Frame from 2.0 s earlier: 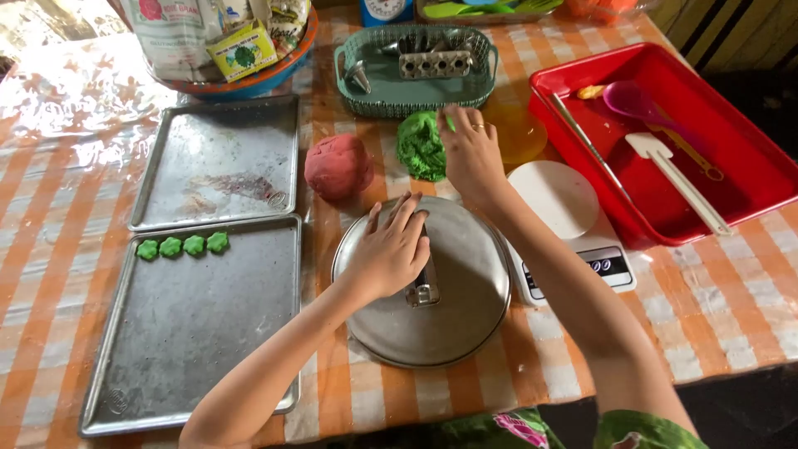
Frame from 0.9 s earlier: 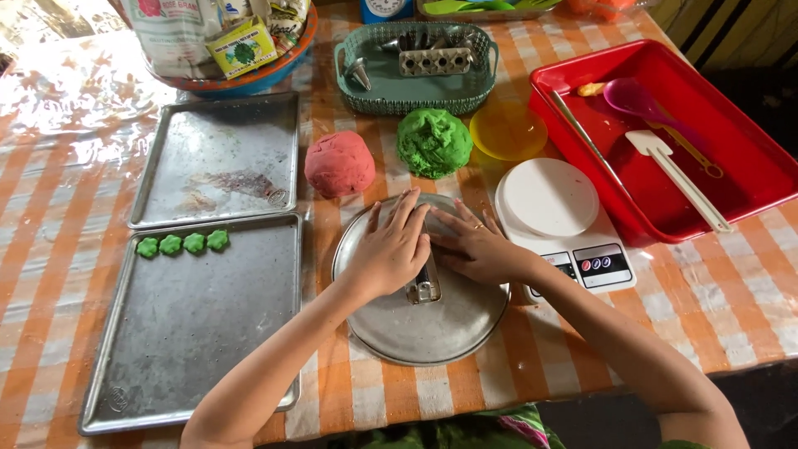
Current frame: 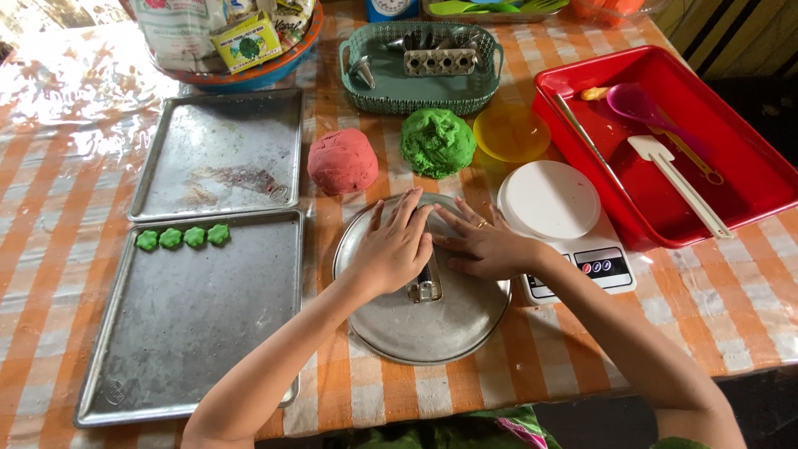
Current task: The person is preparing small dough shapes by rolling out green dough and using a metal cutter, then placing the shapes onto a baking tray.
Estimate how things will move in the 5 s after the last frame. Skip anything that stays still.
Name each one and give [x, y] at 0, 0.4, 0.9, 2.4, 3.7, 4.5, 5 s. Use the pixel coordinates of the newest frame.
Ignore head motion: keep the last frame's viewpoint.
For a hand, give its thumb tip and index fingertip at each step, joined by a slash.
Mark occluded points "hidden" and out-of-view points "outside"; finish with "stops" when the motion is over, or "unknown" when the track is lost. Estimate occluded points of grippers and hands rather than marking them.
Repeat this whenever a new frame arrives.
metal dough cutter press: [424, 274] [424, 274] [424, 274] [424, 274] [426, 268] [539, 115] [610, 129]
left hand: [429, 236]/[430, 210] [428, 237]/[430, 213] [428, 237]/[429, 212] [425, 190]/[418, 197] [400, 320]/[382, 238] [401, 310]/[384, 231] [405, 214]/[415, 203]
right hand: [448, 266]/[425, 240] [447, 261]/[434, 235] [447, 260]/[430, 240] [443, 223]/[428, 207] [390, 224]/[399, 189] [563, 147]/[546, 86] [611, 151]/[618, 113]

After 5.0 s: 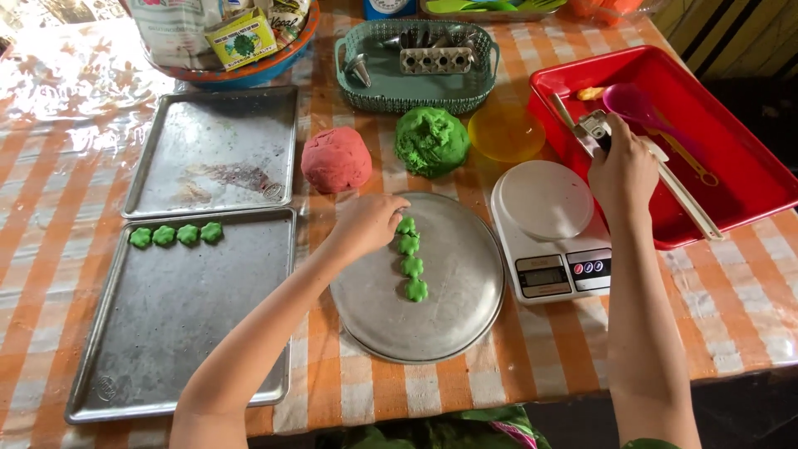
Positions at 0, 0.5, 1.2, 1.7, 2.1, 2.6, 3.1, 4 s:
green flower-shaped dough piece: [405, 224] [411, 227] [294, 209] [237, 229] stops
left hand: [397, 215]/[407, 204] [403, 209]/[408, 218] [300, 206]/[309, 200] [230, 222]/[234, 221] [213, 219]/[225, 219] [240, 237]/[235, 223] [242, 239]/[235, 219] [323, 227]/[335, 223]
right hand: [604, 153]/[611, 115] [598, 149]/[600, 120] [590, 149]/[588, 140] [592, 149]/[588, 143] stops

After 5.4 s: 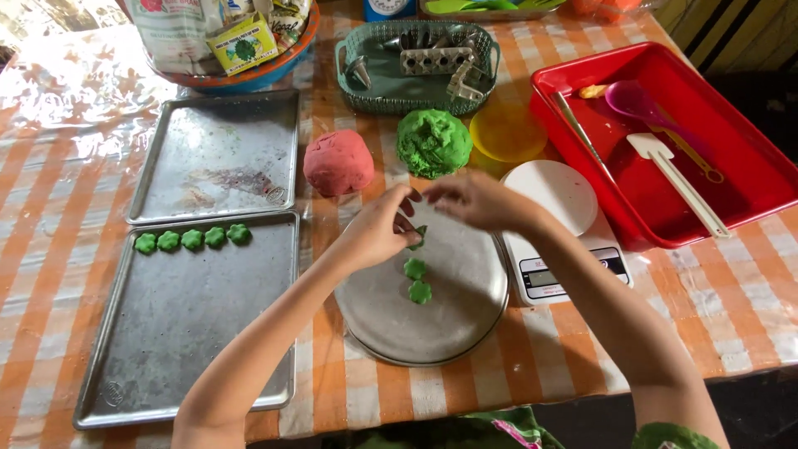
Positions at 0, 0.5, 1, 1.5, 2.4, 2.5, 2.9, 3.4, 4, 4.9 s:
green flower-shaped dough piece: [416, 236] [417, 227] [273, 209] [265, 228] stops
green flower-shaped dough piece: [415, 268] [415, 268] [415, 268] [415, 268] [415, 268] [415, 268] [421, 269] [402, 253] [286, 226] [285, 226]
left hand: [413, 239]/[415, 202] [431, 241]/[428, 217] [276, 221]/[274, 207] [262, 228]/[261, 218] [329, 233]/[341, 224] [383, 254]/[397, 240] [414, 275]/[420, 264] [397, 265]/[417, 243] [281, 224]/[290, 218] [277, 223]/[284, 223]
right hand: [435, 206]/[423, 202] [427, 227]/[423, 225] [489, 241]/[481, 236] [483, 244]/[475, 239] [484, 247]/[471, 237] [477, 254]/[463, 244] [468, 262]/[455, 256] stops

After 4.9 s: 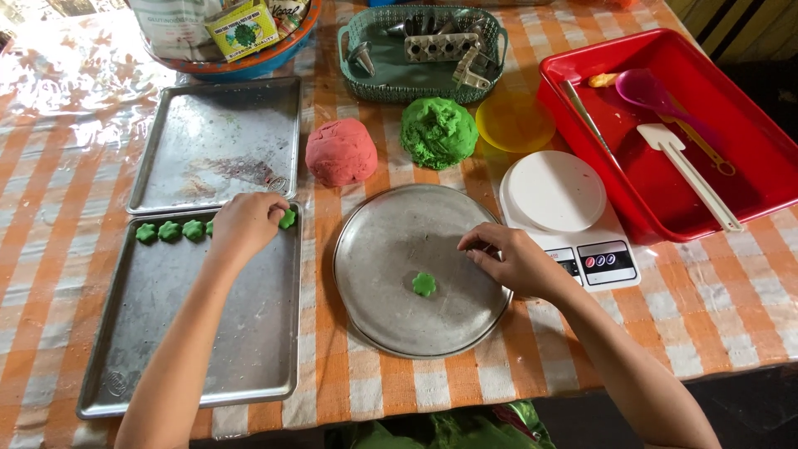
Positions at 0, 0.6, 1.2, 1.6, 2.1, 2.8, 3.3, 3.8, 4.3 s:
green flower-shaped dough piece: [424, 284] [424, 284] [428, 287] [431, 289] [430, 290] [451, 262] [456, 259] [438, 253] [140, 255]
left hand: [279, 214]/[285, 215] [422, 286]/[426, 267] [418, 294]/[434, 274] [426, 282]/[432, 264] [426, 281]/[432, 266] [438, 257]/[447, 237] [449, 260]/[455, 249] [429, 259]/[433, 249] [131, 253]/[132, 248]
right hand: [471, 255]/[460, 250] [467, 257]/[458, 249] [470, 258]/[461, 251] [472, 257]/[461, 251] [471, 258]/[460, 251] [458, 266]/[449, 261] [464, 251]/[454, 253] [466, 246]/[458, 245] [466, 245]/[458, 247]

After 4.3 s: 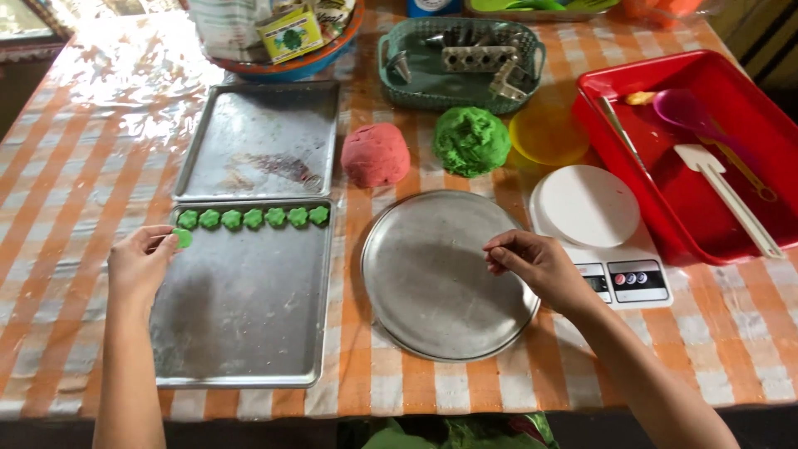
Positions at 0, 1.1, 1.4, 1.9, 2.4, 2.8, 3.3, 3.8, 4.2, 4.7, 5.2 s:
white spatula: [728, 196] [728, 196] [728, 196] [728, 196] [728, 196] [728, 196] [725, 185] [655, 124] [562, 159] [524, 156] [522, 151]
left hand: [174, 236]/[175, 232] [191, 243]/[179, 232] [191, 239]/[177, 234] [235, 226]/[217, 199] [452, 151]/[456, 130] [498, 150]/[474, 119] [484, 112]/[473, 111] [495, 110]/[478, 126] [488, 132]/[471, 123] [477, 164]/[469, 132] [459, 164]/[464, 120]
right hand: [495, 252]/[486, 253] [496, 253]/[486, 253] [496, 254]/[486, 252] [502, 205]/[496, 199] [473, 137]/[465, 120] [613, 83]/[610, 73] [739, 212]/[716, 180] [662, 149]/[646, 156] [562, 197]/[558, 142] [522, 170]/[517, 133] [519, 166]/[515, 130]

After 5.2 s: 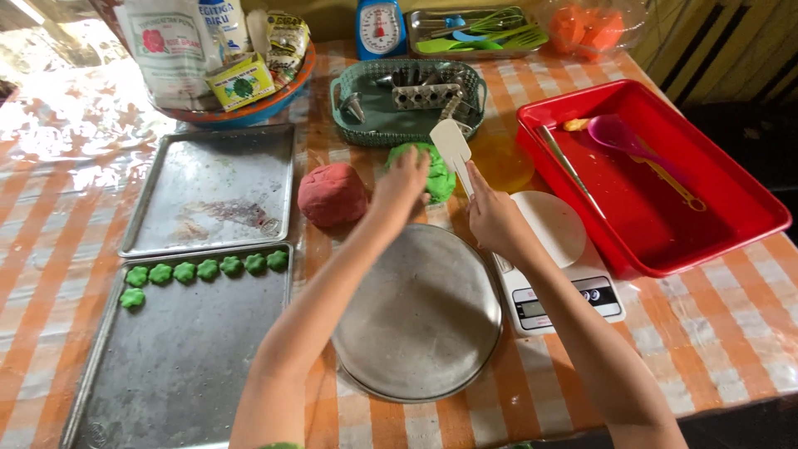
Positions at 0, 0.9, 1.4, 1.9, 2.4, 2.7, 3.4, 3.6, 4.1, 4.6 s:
white spatula: [471, 190] [440, 189] [434, 190] [464, 207] [451, 198] [446, 205] [469, 170] [613, 144] [643, 196] [645, 189]
small lump of green dough: hidden hidden hidden hidden hidden hidden [400, 132] [411, 155] [564, 224] [541, 229]
left hand: [421, 197]/[421, 156] [408, 179]/[407, 171] [405, 186]/[405, 167] [415, 191]/[410, 176] [410, 187]/[404, 169] [414, 188]/[403, 172] [417, 142]/[404, 113] [421, 132]/[418, 131] [568, 238]/[558, 221] [434, 322]/[421, 258]
right hand: [474, 200]/[467, 165] [442, 208]/[436, 171] [440, 216]/[434, 175] [465, 205]/[455, 186] [453, 192]/[444, 175] [438, 190]/[431, 204] [465, 201]/[470, 180] [602, 166]/[601, 127] [640, 206]/[640, 181] [645, 201]/[646, 175]

